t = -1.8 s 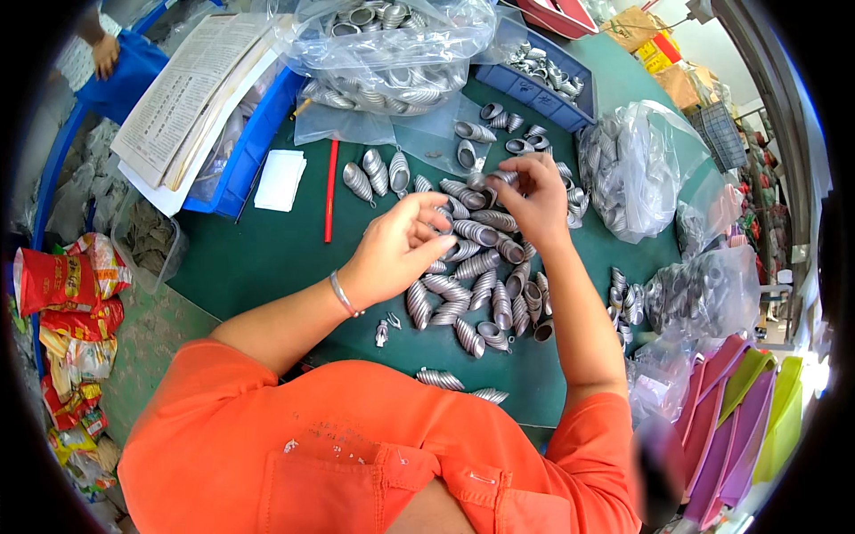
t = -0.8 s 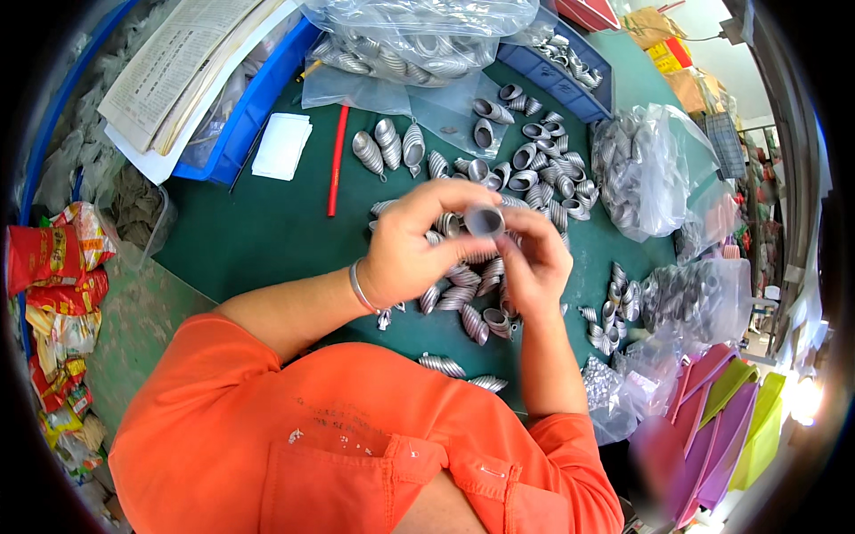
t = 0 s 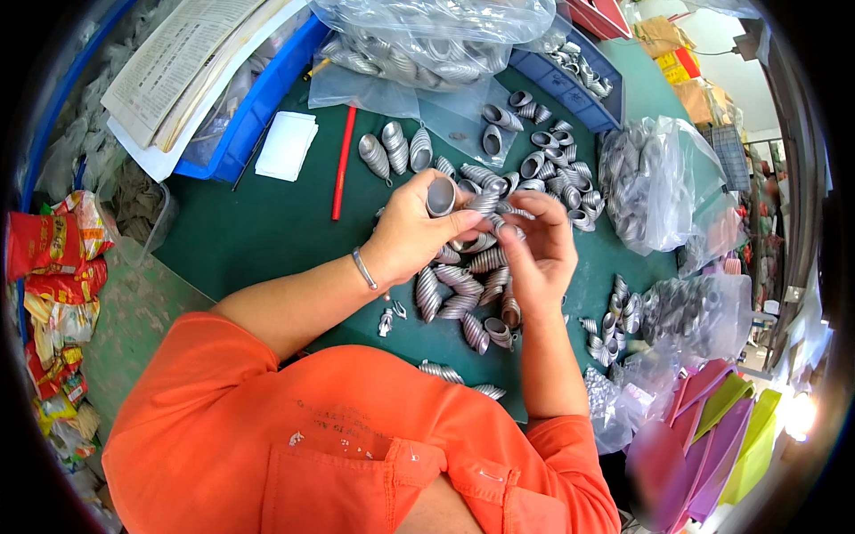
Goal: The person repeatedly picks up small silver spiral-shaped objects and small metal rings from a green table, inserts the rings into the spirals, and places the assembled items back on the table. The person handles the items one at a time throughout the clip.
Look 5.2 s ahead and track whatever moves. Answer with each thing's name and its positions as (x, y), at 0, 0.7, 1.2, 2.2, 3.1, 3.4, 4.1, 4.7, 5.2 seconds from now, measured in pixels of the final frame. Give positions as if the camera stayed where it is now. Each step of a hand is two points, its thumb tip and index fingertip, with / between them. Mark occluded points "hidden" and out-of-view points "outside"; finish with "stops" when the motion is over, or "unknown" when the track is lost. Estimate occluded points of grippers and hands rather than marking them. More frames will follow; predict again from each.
red pen: (342, 163) (342, 163) (342, 163) (342, 163) (342, 163) (342, 163) (366, 154) (271, 120) (279, 130)
silver spiral shell: (441, 196) (449, 242) (669, 243) hidden hidden hidden hidden hidden hidden
silver spiral shell: (486, 203) (502, 238) (675, 241) hidden hidden hidden hidden hidden hidden
silver spiral shell: (374, 156) (374, 156) (374, 156) (532, 179) (523, 345) (564, 349) hidden hidden hidden
silver spiral shell: (395, 147) (395, 147) (395, 147) (359, 158) (499, 323) (551, 309) hidden hidden hidden
left hand: (477, 216)/(464, 200) (475, 243)/(465, 228) (477, 282)/(482, 204) (380, 162)/(349, 116) (479, 330)/(510, 298) (430, 230)/(438, 204) (365, 187)/(355, 164) (252, 172)/(262, 145) (356, 218)/(357, 180)
right hand: (497, 232)/(521, 201) (497, 257)/(528, 213) (648, 209)/(666, 206) (535, 204)/(553, 172) (484, 327)/(503, 303) (535, 314)/(560, 299) (471, 328)/(518, 280) (474, 324)/(514, 291) (520, 321)/(536, 298)

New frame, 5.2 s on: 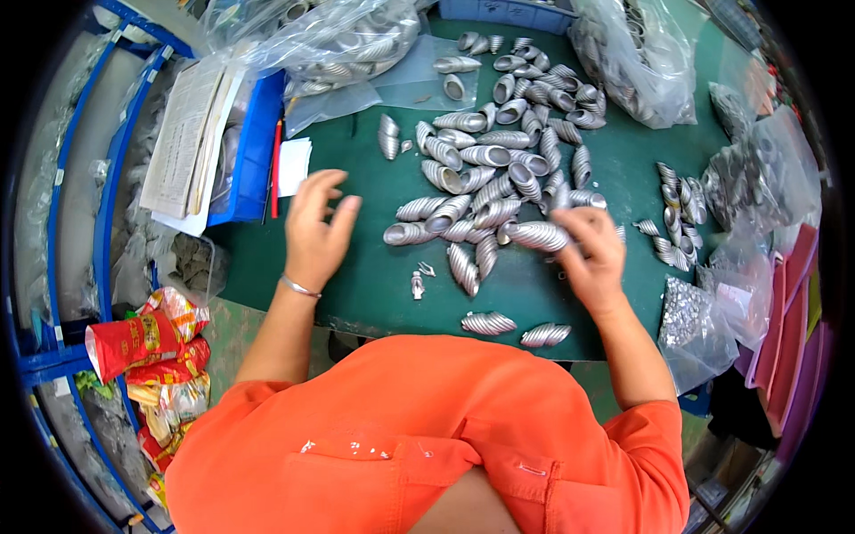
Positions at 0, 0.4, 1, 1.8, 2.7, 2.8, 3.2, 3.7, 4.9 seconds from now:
silver spiral shell: (537, 236) (513, 165) hidden hidden hidden hidden hidden hidden hidden
silver spiral shell: hidden hidden (412, 137) (509, 208) hidden hidden hidden hidden hidden
silver spiral shell: (453, 87) (453, 87) (453, 87) (453, 87) (488, 109) (493, 113) (516, 130) (568, 204) hidden
left hand: (357, 207)/(344, 176) (444, 250)/(447, 208) (432, 207)/(425, 179) (500, 226)/(472, 150) (457, 63)/(444, 55) (455, 83)/(438, 71) (515, 149)/(522, 90) (551, 230)/(558, 183) (487, 121)/(489, 63)
right hand: (556, 243)/(556, 211) (541, 224)/(538, 205) (415, 153)/(421, 130) (518, 224)/(524, 189) (588, 243)/(586, 242) (583, 242)/(581, 239) (580, 180)/(561, 168) (551, 225)/(559, 185) (573, 197)/(569, 183)

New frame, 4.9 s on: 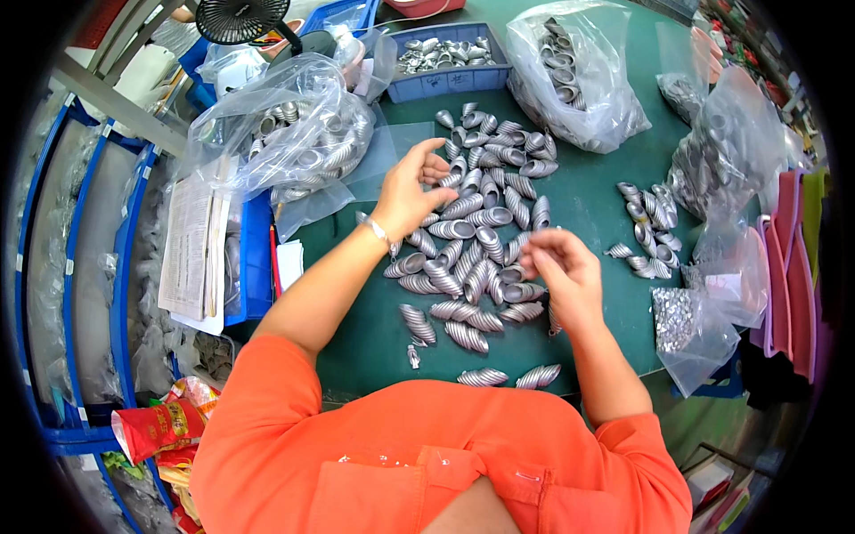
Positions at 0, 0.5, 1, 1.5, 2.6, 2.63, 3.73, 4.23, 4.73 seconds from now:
silver spiral shell: (406, 159) (406, 159) (406, 159) hidden (515, 256) (515, 256) hidden hidden hidden
silver spiral shell: (440, 158) (502, 260) (293, 121) hidden hidden hidden hidden hidden hidden
silver spiral shell: hidden hidden hidden hidden hidden hidden (454, 146) (450, 189) (395, 199)
left hand: (451, 195)/(441, 142) (495, 280)/(486, 247) (307, 136)/(277, 120) (452, 148)/(437, 142) (499, 260)/(501, 218) (497, 260)/(503, 222) (394, 173)/(380, 153) (449, 209)/(420, 157) (393, 196)/(357, 173)
right hand: (535, 250)/(529, 238) (508, 273)/(503, 243) (549, 260)/(548, 250) (559, 265)/(558, 264) (527, 255)/(528, 230) (527, 254)/(528, 230) (452, 167)/(450, 128) (468, 205)/(460, 172) (476, 205)/(471, 182)

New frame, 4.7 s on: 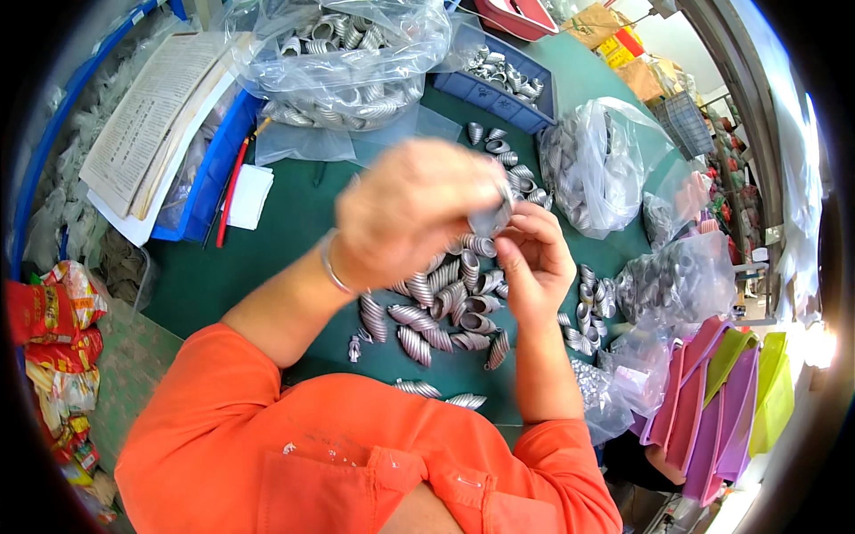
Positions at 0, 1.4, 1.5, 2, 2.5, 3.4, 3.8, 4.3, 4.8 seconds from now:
silver spiral shell: (476, 132) (521, 219) (512, 219) (735, 267) hidden hidden hidden hidden hidden
silver spiral shell: hidden hidden hidden hidden (488, 162) (479, 222) (483, 242) (658, 201) hidden
left hand: (473, 203)/(484, 170) (487, 199)/(485, 181) (496, 225)/(491, 199) (447, 192)/(449, 170) (435, 180)/(436, 158) (472, 231)/(479, 203) (476, 258)/(491, 209) (463, 233)/(453, 159) (430, 187)/(416, 130)
right hand: (502, 238)/(515, 220) (503, 231)/(541, 194) (502, 238)/(528, 211) (741, 274)/(750, 271) (492, 173)/(491, 159) (515, 223)/(497, 213) (496, 257)/(503, 248) (647, 211)/(651, 211) (494, 153)/(500, 131)

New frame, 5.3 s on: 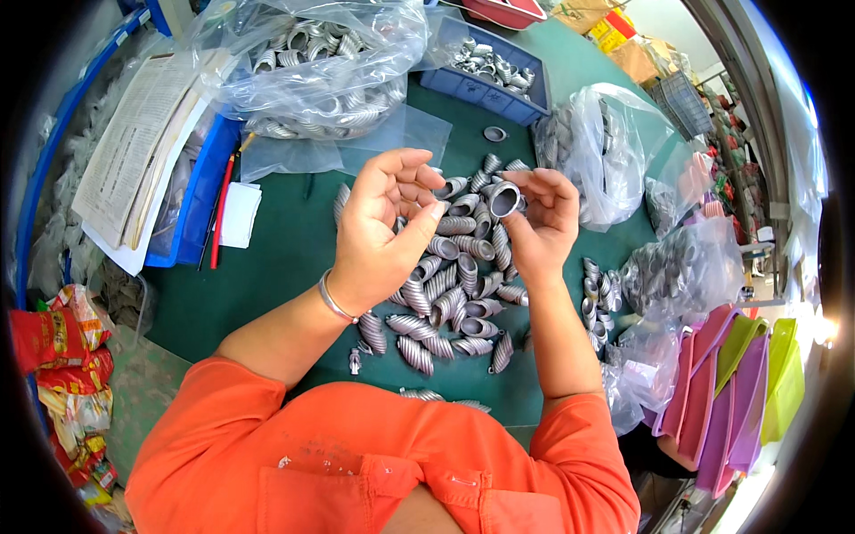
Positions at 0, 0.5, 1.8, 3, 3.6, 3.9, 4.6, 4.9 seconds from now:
silver spiral shell: (504, 200) (457, 252) (460, 269) hidden hidden hidden hidden hidden
silver spiral shell: (496, 133) (496, 133) (496, 133) (545, 196) (658, 152) hidden hidden hidden
silver spiral shell: (421, 179) (421, 179) (421, 179) (423, 174) (457, 197) (465, 240) (389, 266) hidden
left hand: (437, 211)/(423, 155) (469, 265)/(477, 232) (457, 277)/(480, 248) (415, 184)/(420, 160) (446, 220)/(449, 186) (458, 262)/(465, 215) (407, 273)/(409, 250) (414, 301)/(425, 254)
right hand: (495, 204)/(533, 168) (475, 228)/(443, 232) (476, 242)/(440, 245) (541, 208)/(532, 183) (657, 153)/(674, 140) (479, 250)/(479, 225) (470, 199)/(470, 184) (482, 250)/(479, 234)

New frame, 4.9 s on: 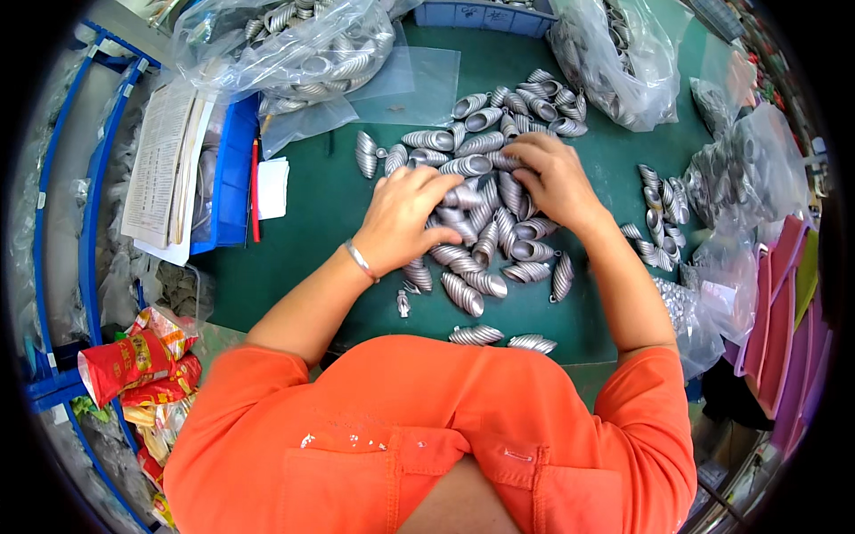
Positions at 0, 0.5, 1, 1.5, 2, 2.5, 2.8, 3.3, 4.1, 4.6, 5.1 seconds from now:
silver spiral shell: hidden (457, 105) (496, 152) (511, 195) (297, 25) hidden hidden hidden hidden hidden hidden
silver spiral shell: hidden hidden hidden hidden hidden hidden (438, 133) (547, 237) (281, 22) hidden hidden
left hand: (455, 233)/(455, 181) (446, 216)/(446, 178) (442, 207)/(441, 179) (497, 246)/(494, 169) (329, 45)/(310, 26) (439, 165)/(425, 158) (459, 168)/(455, 169) (504, 258)/(490, 222) (310, 21)/(301, 4) (443, 172)/(446, 166) (422, 156)/(411, 136)
right hand: (519, 169)/(512, 152) (460, 140)/(453, 121) (505, 167)/(501, 138) (532, 180)/(493, 183) (553, 222)/(537, 216) (553, 243)/(544, 236) (527, 240)/(530, 208) (559, 252)/(543, 221) (539, 237)/(531, 226) (532, 236)/(527, 219) (563, 189)/(576, 167)

